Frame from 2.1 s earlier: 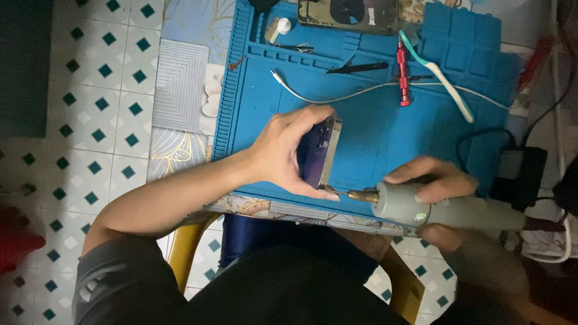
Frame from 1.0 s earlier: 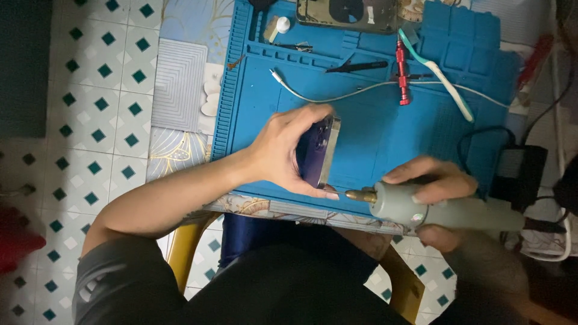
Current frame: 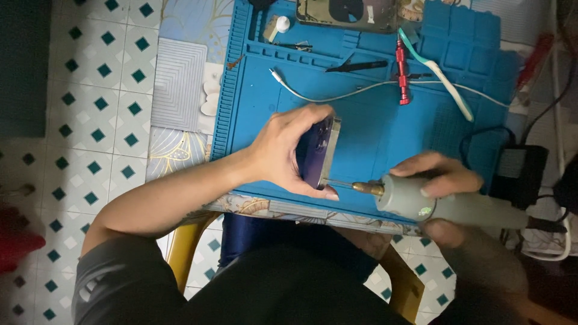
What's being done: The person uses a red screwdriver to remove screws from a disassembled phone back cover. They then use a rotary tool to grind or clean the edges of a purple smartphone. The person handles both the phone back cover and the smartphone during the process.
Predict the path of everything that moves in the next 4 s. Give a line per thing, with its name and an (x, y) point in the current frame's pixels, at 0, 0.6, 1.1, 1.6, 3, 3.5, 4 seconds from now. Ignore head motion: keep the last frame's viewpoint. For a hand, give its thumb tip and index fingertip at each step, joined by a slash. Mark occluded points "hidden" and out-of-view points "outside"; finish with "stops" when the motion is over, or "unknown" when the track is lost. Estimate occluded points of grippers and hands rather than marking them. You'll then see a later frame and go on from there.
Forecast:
purple smartphone: (319, 153) (319, 152) (319, 152) (319, 152) (317, 164) (318, 168) (314, 169)
gray rotary tool: (441, 204) (442, 206) (443, 205) (443, 206) (415, 233) (425, 213) (418, 227)
left hand: (334, 200)/(333, 116) (334, 200)/(333, 115) (333, 200)/(333, 116) (332, 201)/(332, 116) (324, 198)/(341, 128) (321, 196)/(342, 135) (317, 196)/(344, 136)
right hand: (427, 227)/(423, 193) (432, 228)/(424, 193) (427, 228)/(423, 194) (433, 226)/(427, 192) (387, 244)/(405, 224) (394, 233)/(413, 206) (390, 234)/(408, 226)

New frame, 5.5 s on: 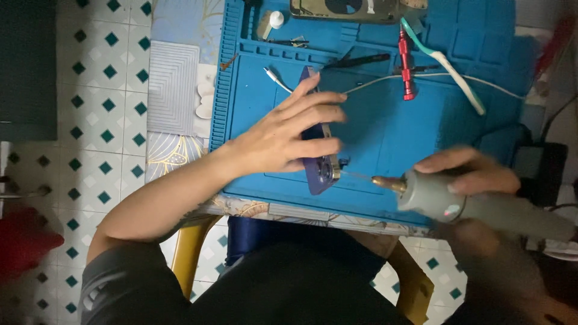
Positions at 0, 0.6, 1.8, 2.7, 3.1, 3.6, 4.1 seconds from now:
gray rotary tool: (471, 206) (467, 201) (461, 203) (461, 201) (460, 203) (453, 186) (450, 174)
left hand: (340, 159)/(341, 146) (339, 160)/(340, 148) (339, 152)/(336, 146) (339, 153)/(335, 146) (338, 153)/(334, 143) (338, 150)/(333, 142) (338, 147)/(335, 146)
right hand: (453, 221)/(449, 191) (442, 229)/(435, 183) (437, 225)/(426, 184) (436, 226)/(427, 185) (439, 228)/(425, 187) (438, 205)/(418, 173) (440, 191)/(419, 158)

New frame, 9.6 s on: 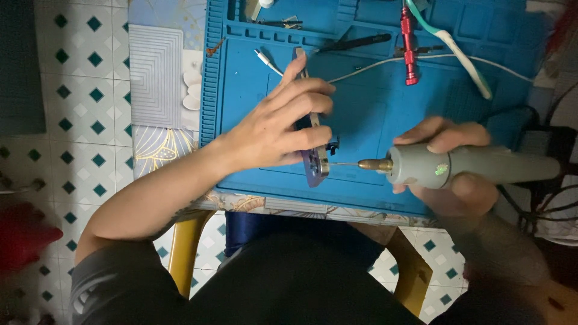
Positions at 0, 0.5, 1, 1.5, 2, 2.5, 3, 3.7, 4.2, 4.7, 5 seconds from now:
purple smartphone: (312, 121) (312, 121) (312, 121) (309, 126) (308, 155) (309, 162) (304, 162) (300, 171) stops
gray rotary tool: (459, 167) (460, 169) (461, 165) (465, 166) (470, 177) (455, 241) (434, 240) (461, 221) (457, 209) (457, 216) (459, 215)
left hand: (336, 141)/(329, 133) (334, 138)/(330, 133) (335, 141)/(330, 133) (333, 148)/(327, 130) (323, 216)/(334, 102) (323, 208)/(336, 115) (329, 182)/(339, 124) (313, 198)/(338, 152) stops
right hand: (455, 182)/(430, 148) (454, 186)/(429, 152) (455, 181)/(431, 147) (466, 176)/(438, 147) (460, 195)/(464, 142) (414, 254)/(450, 231) (392, 241)/(417, 234) (445, 212)/(407, 190) (443, 216)/(406, 190) (440, 208)/(399, 191) (447, 223)/(401, 189)

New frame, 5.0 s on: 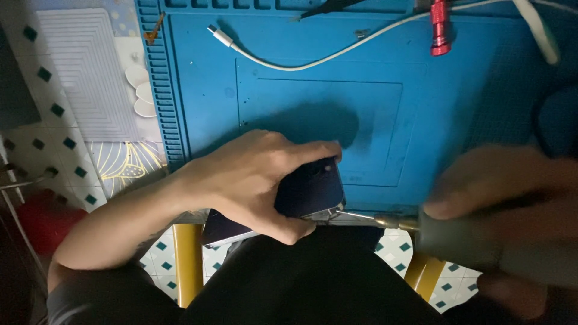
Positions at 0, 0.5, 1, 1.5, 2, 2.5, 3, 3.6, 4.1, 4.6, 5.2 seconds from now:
purple smartphone: (289, 197) (296, 195) (265, 193) (259, 187) stops
gray rotary tool: (499, 247) (522, 197) (494, 220) (486, 221) (489, 219) stops
left hand: (311, 233)/(342, 162) (317, 235)/(342, 151) (297, 220)/(321, 180) (294, 217)/(320, 181) stops
right hand: (480, 253)/(421, 206) (504, 211)/(491, 186) (460, 255)/(457, 202) (446, 251)/(443, 198) (444, 250)/(442, 196) (446, 246)/(445, 196) (449, 248)/(447, 190) (445, 246)/(444, 193) (446, 250)/(441, 193) (445, 248)/(443, 193) (448, 250)/(447, 196)

